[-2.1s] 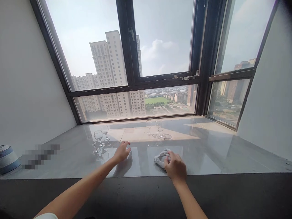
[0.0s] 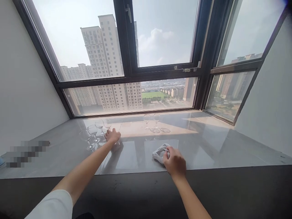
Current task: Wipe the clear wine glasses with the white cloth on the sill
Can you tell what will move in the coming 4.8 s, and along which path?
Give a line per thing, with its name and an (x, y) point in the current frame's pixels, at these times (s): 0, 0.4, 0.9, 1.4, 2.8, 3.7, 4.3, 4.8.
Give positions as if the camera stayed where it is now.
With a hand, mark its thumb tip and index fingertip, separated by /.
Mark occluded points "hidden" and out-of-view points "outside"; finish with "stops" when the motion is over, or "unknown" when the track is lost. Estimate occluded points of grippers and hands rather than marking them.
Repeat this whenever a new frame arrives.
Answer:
clear wine glass: (146, 120) (146, 120) (147, 119) (138, 126) (106, 132) (104, 131) (102, 134) (102, 134)
left hand: (118, 133)/(115, 131) (146, 137)/(146, 132) (152, 129)/(151, 126) (142, 137)/(141, 134) (113, 141)/(113, 141) (111, 140)/(109, 138) (153, 137)/(154, 132) (159, 129)/(159, 126)

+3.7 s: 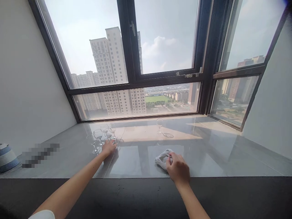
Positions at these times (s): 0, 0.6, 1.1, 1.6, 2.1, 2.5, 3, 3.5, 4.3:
clear wine glass: (160, 125) (160, 125) (159, 123) (132, 139) (109, 147) (104, 149) (104, 148) (103, 146) (104, 144)
left hand: (115, 144)/(114, 142) (156, 142)/(157, 137) (163, 134)/(162, 131) (136, 152)/(137, 148) (113, 160)/(116, 154) (110, 160)/(112, 157) (110, 160)/(111, 155) (110, 155)/(109, 152) (112, 155)/(110, 150)

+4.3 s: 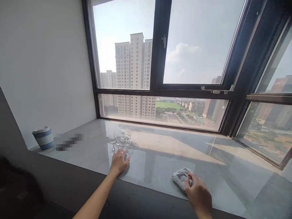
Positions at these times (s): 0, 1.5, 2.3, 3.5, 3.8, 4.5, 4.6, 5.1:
white cloth: (181, 178) (183, 177) (137, 148) (136, 151) stops
clear wine glass: (123, 145) (138, 152) (137, 150) (137, 154) stops
left hand: (128, 158)/(126, 151) (137, 166)/(137, 165) (142, 173)/(143, 164) stops
right hand: (188, 178)/(187, 176) (185, 176)/(194, 171) (143, 148)/(140, 137) (136, 155)/(133, 138) (139, 156)/(132, 140) (137, 151)/(135, 138) (138, 153)/(134, 139) (141, 157)/(134, 139)

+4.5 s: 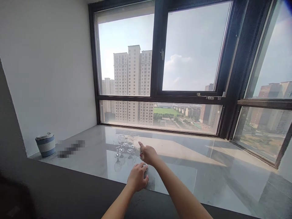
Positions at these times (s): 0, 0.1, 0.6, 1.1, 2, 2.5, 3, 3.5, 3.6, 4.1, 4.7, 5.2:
white cloth: (142, 154) (142, 154) (142, 155) (142, 156) (150, 155) (137, 162) (140, 162) (141, 168) (143, 170) (150, 168) stops
clear wine glass: (143, 157) (143, 157) (143, 157) (143, 158) (136, 152) (134, 153) (139, 154) (139, 148) (140, 147) (173, 145) (180, 145) (179, 145)
left hand: (147, 176)/(149, 167) (147, 176)/(149, 167) (147, 176)/(150, 167) (147, 176)/(149, 170) (140, 169)/(142, 159) (135, 166)/(137, 156) (137, 166)/(138, 157) (141, 174)/(145, 157) (141, 174)/(145, 157) (144, 175)/(148, 164) stops
right hand: (142, 155)/(140, 142) (143, 156)/(139, 142) (147, 161)/(139, 143) (143, 157)/(138, 143) (151, 154)/(152, 145) (139, 159)/(140, 150) (140, 158)/(146, 148) (137, 152)/(146, 140) (139, 151)/(146, 139) (168, 141)/(178, 135) (177, 143)/(187, 138) (174, 143)/(184, 137)

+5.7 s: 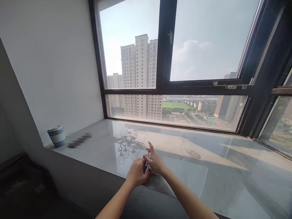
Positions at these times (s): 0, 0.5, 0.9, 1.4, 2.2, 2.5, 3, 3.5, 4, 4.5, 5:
white cloth: (149, 165) (151, 160) stops
clear wine glass: (120, 143) (120, 143) (119, 142) (124, 137) (140, 148) stops
left hand: (148, 171)/(149, 164) (143, 166)/(144, 167) (122, 150)/(122, 152) (126, 151)/(126, 149) (144, 167)/(145, 166) stops
right hand: (146, 155)/(149, 142) (152, 162)/(150, 149) (153, 161)/(153, 150) stops

